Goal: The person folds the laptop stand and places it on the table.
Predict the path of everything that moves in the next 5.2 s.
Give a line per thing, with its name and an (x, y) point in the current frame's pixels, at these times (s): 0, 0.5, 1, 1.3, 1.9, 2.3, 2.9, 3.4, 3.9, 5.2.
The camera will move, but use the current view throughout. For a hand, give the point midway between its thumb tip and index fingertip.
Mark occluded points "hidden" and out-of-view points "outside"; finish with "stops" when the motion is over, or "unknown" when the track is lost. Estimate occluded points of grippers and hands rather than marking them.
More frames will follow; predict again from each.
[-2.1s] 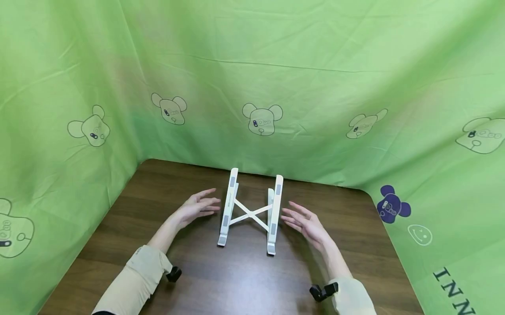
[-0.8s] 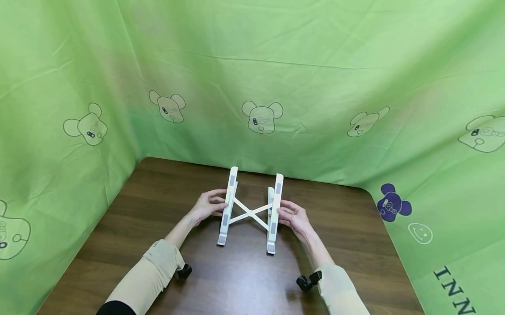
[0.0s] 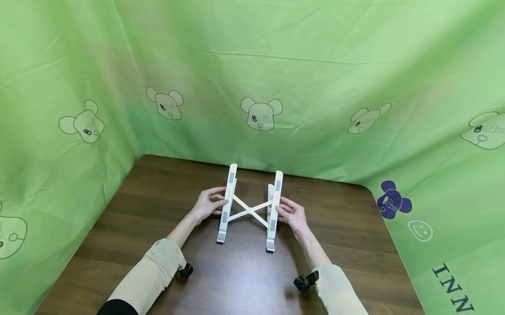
left hand: (240, 195) (240, 195) (241, 195) (243, 196) (247, 196) (249, 197) (252, 197) stops
right hand: (291, 203) (291, 203) (290, 202) (290, 202) (291, 203) (291, 203) (290, 203) (288, 202) (285, 202) (275, 201)

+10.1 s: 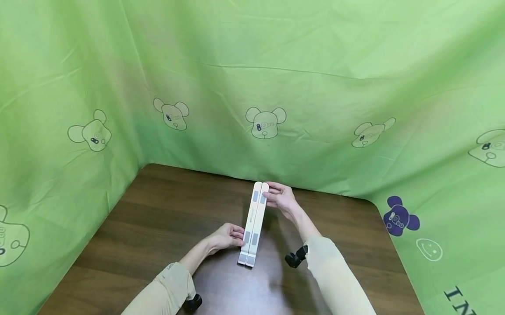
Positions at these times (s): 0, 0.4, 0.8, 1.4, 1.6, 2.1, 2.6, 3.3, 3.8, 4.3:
left hand: (259, 240) (256, 239) (255, 237) (252, 233) (251, 232) (251, 227) (251, 228) (250, 225) (248, 223) (232, 240)
right hand: (277, 188) (281, 191) (283, 194) (285, 197) (285, 198) (287, 199) (289, 201) (290, 203) (291, 198) (291, 189)

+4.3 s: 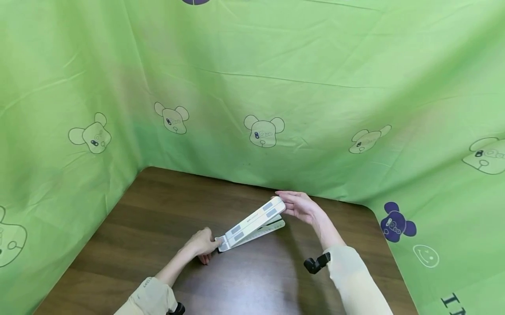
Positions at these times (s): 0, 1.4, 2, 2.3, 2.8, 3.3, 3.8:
white folding laptop stand: (252, 224) (251, 226) (247, 230) (246, 231) (244, 235) (242, 239) (241, 238)
left hand: (230, 246) (229, 228) (229, 217) (232, 215) (245, 217) stops
right hand: (289, 195) (290, 208) (284, 222) (278, 228) (270, 235) (262, 239) (260, 240)

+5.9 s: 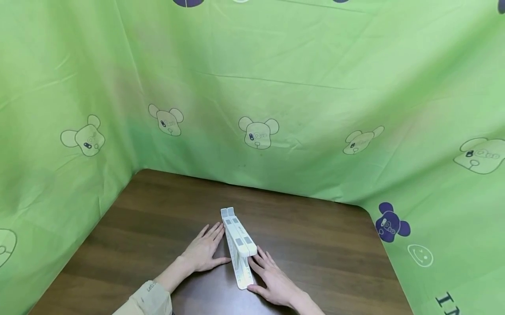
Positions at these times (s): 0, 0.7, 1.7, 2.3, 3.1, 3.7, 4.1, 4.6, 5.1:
white folding laptop stand: (239, 242) (238, 243) (241, 241) (241, 241) (240, 240) (241, 239) (240, 237) (241, 235) (242, 232)
left hand: (240, 243) (241, 242) (245, 239) (240, 239) (251, 241) (252, 238) (253, 231) (255, 221) (256, 209)
right hand: (260, 272) (254, 274) (252, 272) (266, 251) (260, 243) (259, 240) (261, 232) (263, 223) (265, 211)

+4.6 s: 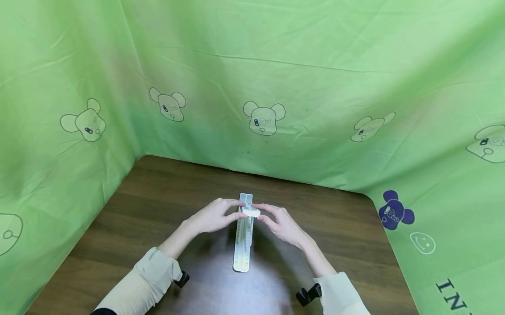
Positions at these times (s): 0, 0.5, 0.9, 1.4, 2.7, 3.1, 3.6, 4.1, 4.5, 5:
left hand: (259, 210) (260, 198) (261, 194) (261, 189) (262, 184) (261, 184) (253, 203) (255, 204) (258, 200) (259, 194)
right hand: (268, 211) (270, 200) (271, 196) (272, 193) (273, 182) (275, 181) (274, 205) (268, 215) (266, 213) (266, 203)

